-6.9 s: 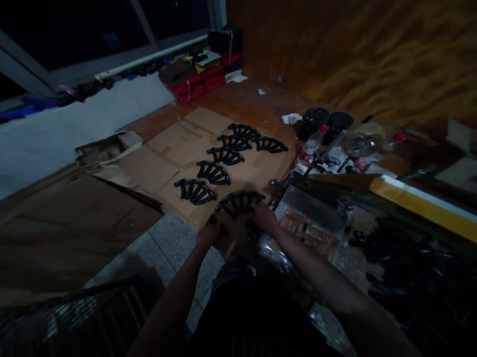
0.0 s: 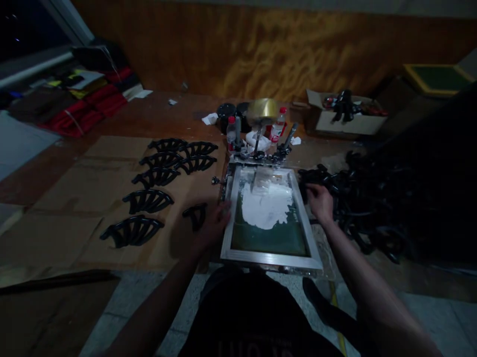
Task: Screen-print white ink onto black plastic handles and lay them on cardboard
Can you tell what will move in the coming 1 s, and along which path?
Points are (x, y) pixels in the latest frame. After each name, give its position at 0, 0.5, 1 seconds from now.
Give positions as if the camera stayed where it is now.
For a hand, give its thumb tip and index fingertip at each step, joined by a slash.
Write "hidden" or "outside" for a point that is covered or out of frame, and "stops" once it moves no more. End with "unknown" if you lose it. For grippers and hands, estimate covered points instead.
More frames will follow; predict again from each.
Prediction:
small ink-covered squeegee: (265, 181) (256, 221) (255, 194)
left hand: (228, 211)/(231, 204) (233, 219)/(230, 209) (232, 219)/(229, 207)
right hand: (300, 188)/(298, 182) (267, 224)/(258, 223) (258, 203)/(252, 192)

